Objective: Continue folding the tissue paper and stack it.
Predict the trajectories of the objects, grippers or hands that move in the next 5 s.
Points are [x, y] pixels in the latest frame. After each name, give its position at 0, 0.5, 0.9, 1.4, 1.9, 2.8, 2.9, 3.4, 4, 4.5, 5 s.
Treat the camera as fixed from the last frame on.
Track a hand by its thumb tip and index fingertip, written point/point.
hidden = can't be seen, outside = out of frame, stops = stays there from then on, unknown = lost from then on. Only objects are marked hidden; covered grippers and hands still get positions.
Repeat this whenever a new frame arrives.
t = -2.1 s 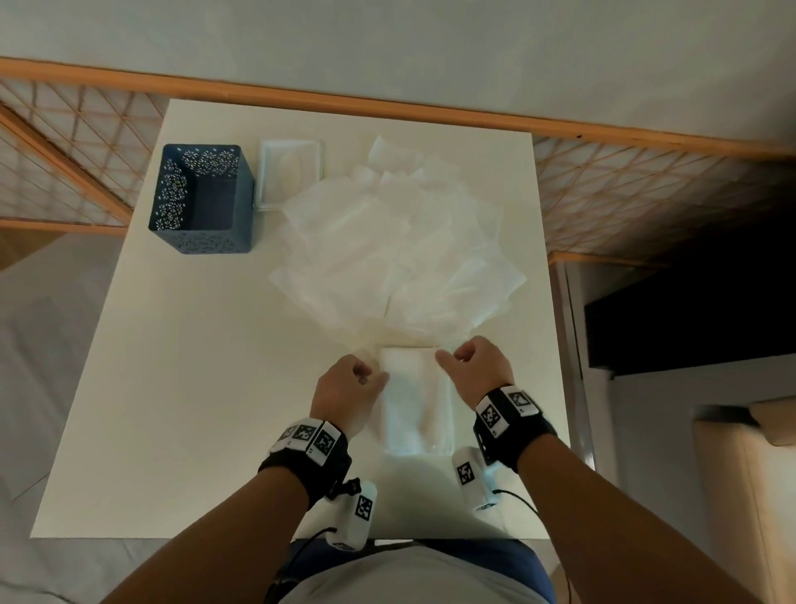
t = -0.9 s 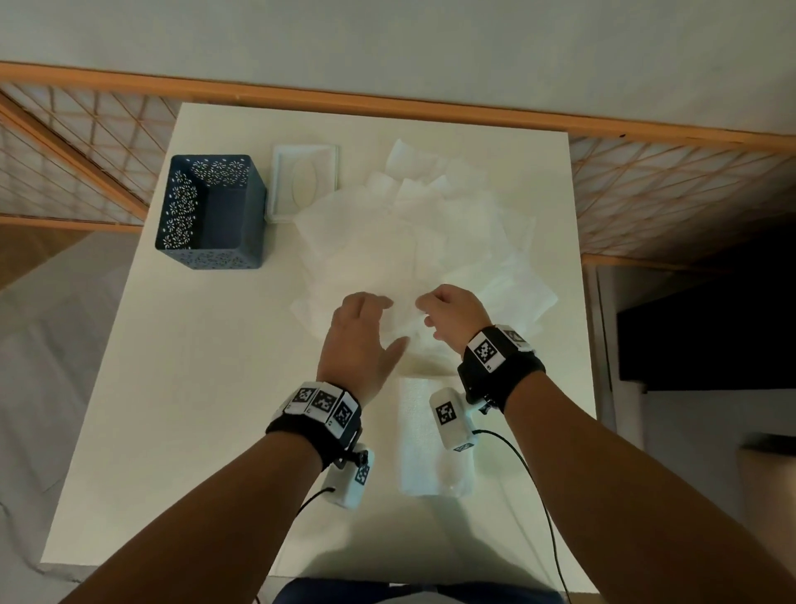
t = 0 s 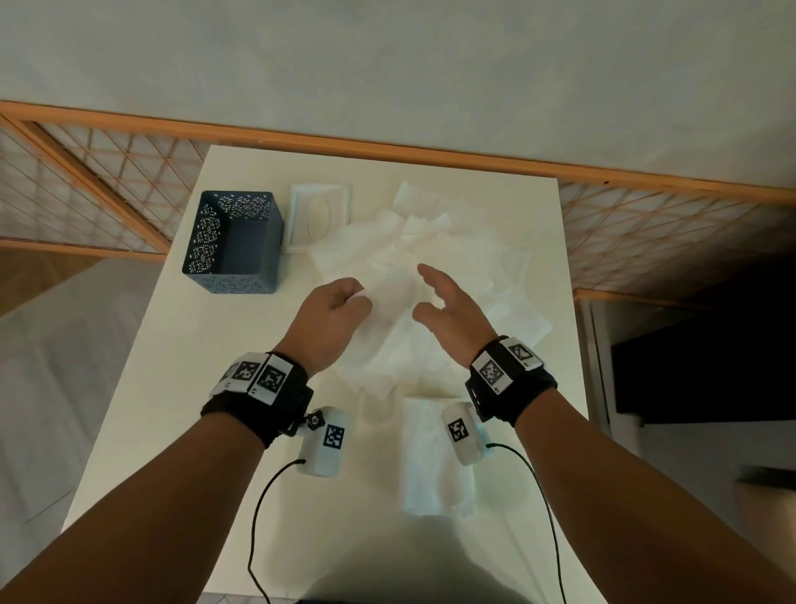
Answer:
white tissue sheet: [388, 299] [378, 316] [410, 314] [424, 317] [423, 312] [436, 349] [432, 350] [424, 346] [415, 348] [416, 358] [428, 405]
left hand: [364, 303]/[360, 317] [348, 274]/[354, 282] [374, 307]/[372, 306] [391, 324]/[392, 317] [376, 310]/[385, 307] [354, 323]/[376, 329] [360, 318]/[378, 317] [367, 288]/[377, 298] [402, 337]/[400, 329] [401, 318]/[371, 357] [415, 383]/[433, 378]
right hand: [415, 306]/[419, 265] [424, 315]/[426, 319] [449, 306]/[453, 303] [468, 313]/[470, 323] [485, 309]/[467, 310] [503, 340]/[503, 333] [506, 346]/[501, 336] [497, 343]/[489, 329] [420, 356]/[417, 328] [440, 348]/[436, 354] [457, 371]/[456, 361]

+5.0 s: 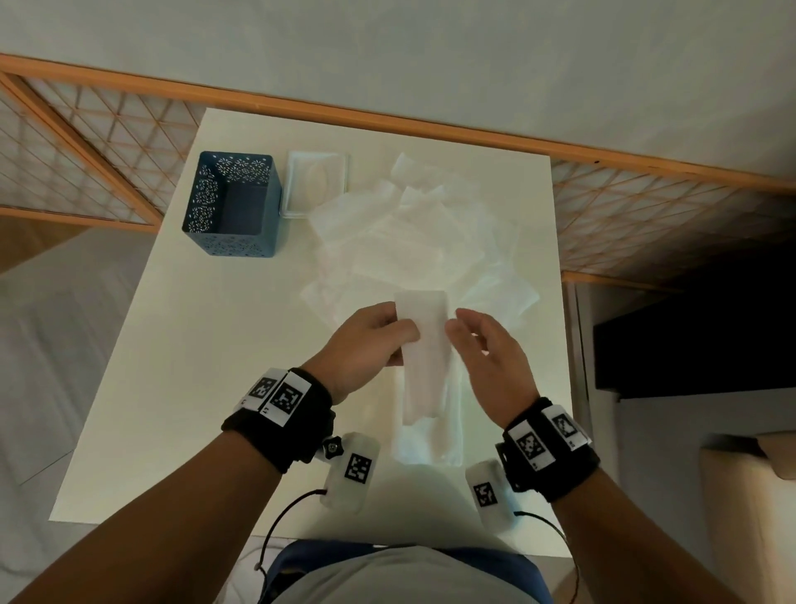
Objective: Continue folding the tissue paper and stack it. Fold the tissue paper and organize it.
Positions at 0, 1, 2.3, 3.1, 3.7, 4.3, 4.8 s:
white tissue sheet: [424, 354] [426, 409] [427, 416] stops
white tissue sheet: hidden hidden [369, 310] [381, 324] [407, 307] [387, 305] [382, 320]
left hand: [413, 332]/[429, 329] [404, 393]/[390, 391] [352, 312]/[347, 320] [349, 312]/[348, 323] [407, 262]/[399, 293] [368, 291]/[379, 280] [373, 287]/[376, 290]
right hand: [452, 322]/[451, 315] [444, 423]/[464, 434] [385, 332]/[392, 309] [411, 301]/[415, 313] [407, 303]/[413, 298] [427, 277]/[431, 284] [437, 246]/[436, 254]

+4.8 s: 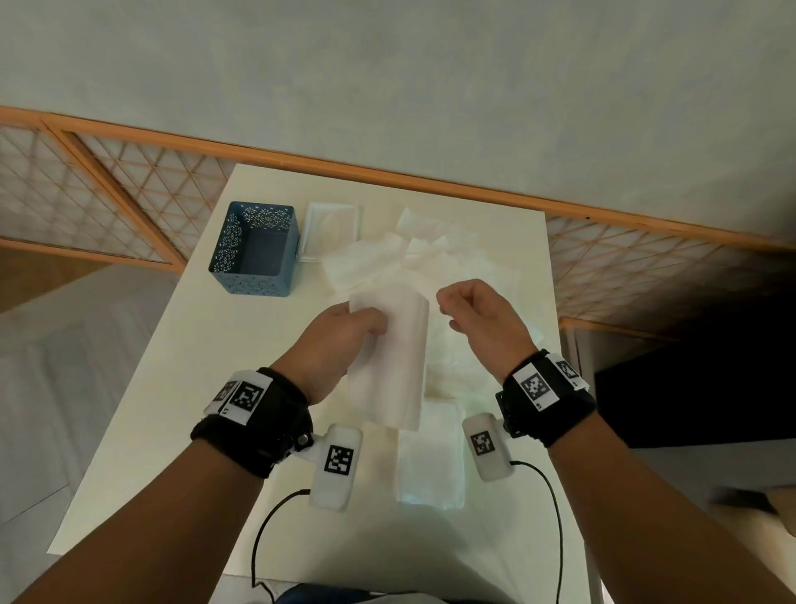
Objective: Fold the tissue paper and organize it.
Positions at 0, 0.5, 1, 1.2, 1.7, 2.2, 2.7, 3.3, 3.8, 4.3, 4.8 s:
white tissue sheet: [391, 356] [389, 351] [408, 331] [409, 326] [408, 316] [416, 309] [412, 326] [415, 379] [413, 421] [444, 453] [432, 452]
left hand: [384, 326]/[386, 329] [392, 335]/[393, 336] [371, 300]/[382, 309] [374, 316]/[372, 304] [366, 301]/[363, 300] [358, 295]/[373, 296] [370, 297]/[368, 295] [379, 332]/[372, 383] [408, 401]/[399, 418] [429, 447]/[426, 443] [418, 444]/[404, 450]
right hand: [443, 291]/[441, 298] [433, 303]/[427, 309] [445, 302]/[441, 310] [461, 296]/[441, 292] [462, 299]/[449, 290] [470, 310]/[464, 306] [471, 291]/[471, 289] [437, 367]/[435, 379] [431, 418]/[435, 443] [480, 442]/[473, 452] [455, 443]/[459, 460]

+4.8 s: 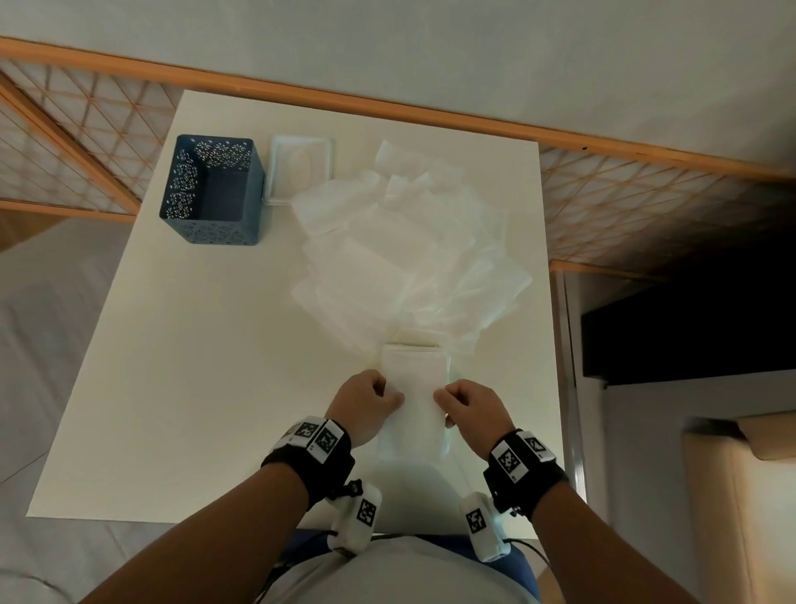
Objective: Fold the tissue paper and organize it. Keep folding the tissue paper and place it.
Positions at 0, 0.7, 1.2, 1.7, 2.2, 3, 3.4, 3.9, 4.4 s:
white tissue sheet: [374, 269] [374, 269] [374, 269] [374, 269] [376, 248] [389, 257] [354, 249] [363, 267] [370, 280]
left hand: [401, 394]/[387, 400] [388, 384]/[374, 388] [383, 361]/[368, 374] [365, 317]/[359, 326] [392, 284]/[369, 277] [380, 268]/[376, 256] [338, 249]/[332, 253] [338, 230]/[346, 224] [338, 244]/[336, 240]
right hand: [439, 391]/[444, 407] [433, 383]/[447, 398] [442, 315]/[453, 331] [419, 232]/[434, 232] [412, 228]/[419, 241] [402, 234]/[406, 250] [412, 239]/[412, 259] [405, 212]/[394, 237] [394, 262]/[386, 251]

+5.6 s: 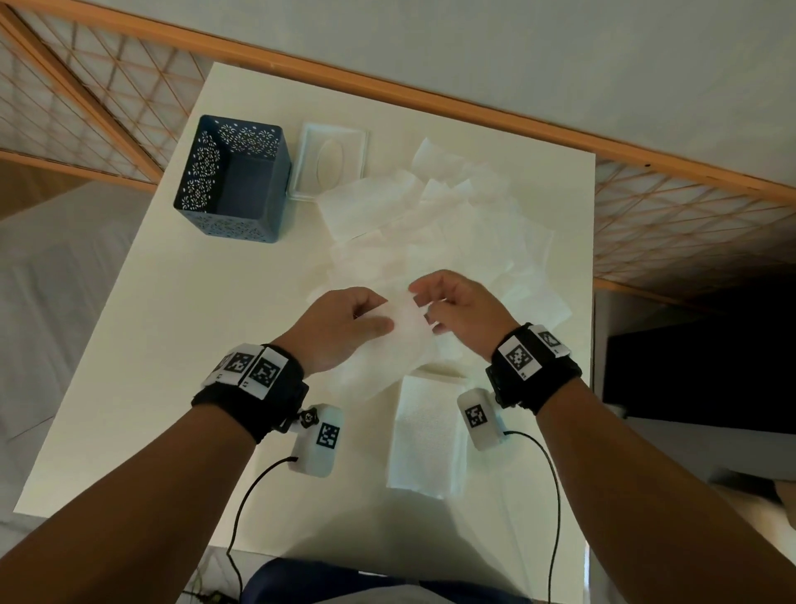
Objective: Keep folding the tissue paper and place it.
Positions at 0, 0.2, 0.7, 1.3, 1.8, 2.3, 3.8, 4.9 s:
white tissue sheet: [383, 349] [370, 348] [356, 353] [354, 347] [329, 327] [338, 346] [306, 350] [395, 353]
white tissue sheet: hidden [442, 275] [434, 269] [425, 274] [413, 285] [415, 287] [413, 285] [412, 346]
left hand: [389, 321]/[388, 317] [367, 322]/[367, 326] [347, 326]/[339, 336] [343, 328]/[342, 336] [348, 262]/[350, 266] [374, 271]/[371, 287] [315, 287]/[328, 285] [403, 322]/[408, 315]
right hand: [435, 310]/[412, 293] [457, 278]/[460, 269] [437, 282]/[456, 272] [442, 259]/[451, 263] [437, 250]/[438, 248] [436, 227]/[444, 207] [476, 273]/[454, 266] [435, 288]/[403, 233]

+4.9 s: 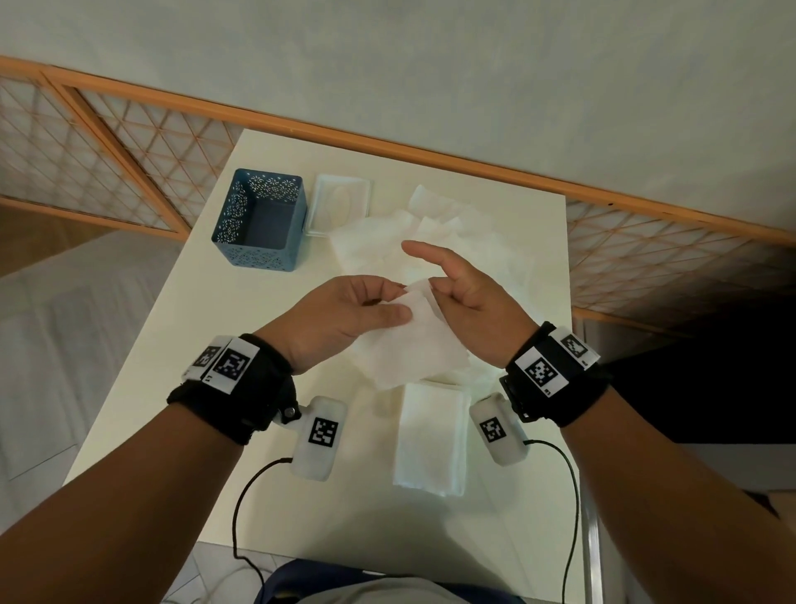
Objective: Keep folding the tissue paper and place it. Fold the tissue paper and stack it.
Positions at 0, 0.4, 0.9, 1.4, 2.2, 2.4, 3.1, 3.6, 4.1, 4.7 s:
white tissue sheet: [400, 341] [394, 343] [403, 350] [407, 336] [410, 347] [416, 351] [432, 440] stops
white tissue sheet: [414, 334] [408, 337] [412, 345] [414, 332] [412, 344] [417, 349] [433, 438] stops
left hand: [407, 312]/[410, 310] [396, 307]/[398, 306] [407, 311]/[404, 309] [400, 296]/[398, 297] [394, 303]/[404, 305] [398, 315]/[403, 317] [413, 411]/[406, 407] [406, 404]/[391, 399] [410, 407]/[412, 417] [352, 350]/[352, 355]
right hand: [431, 288]/[405, 245] [426, 291]/[404, 254] [430, 294]/[415, 261] [484, 259]/[446, 277] [439, 319]/[419, 326] [439, 337]/[433, 355] [455, 432]/[460, 443] [459, 416]/[468, 420] [464, 420]/[461, 433] [446, 323]/[448, 326]

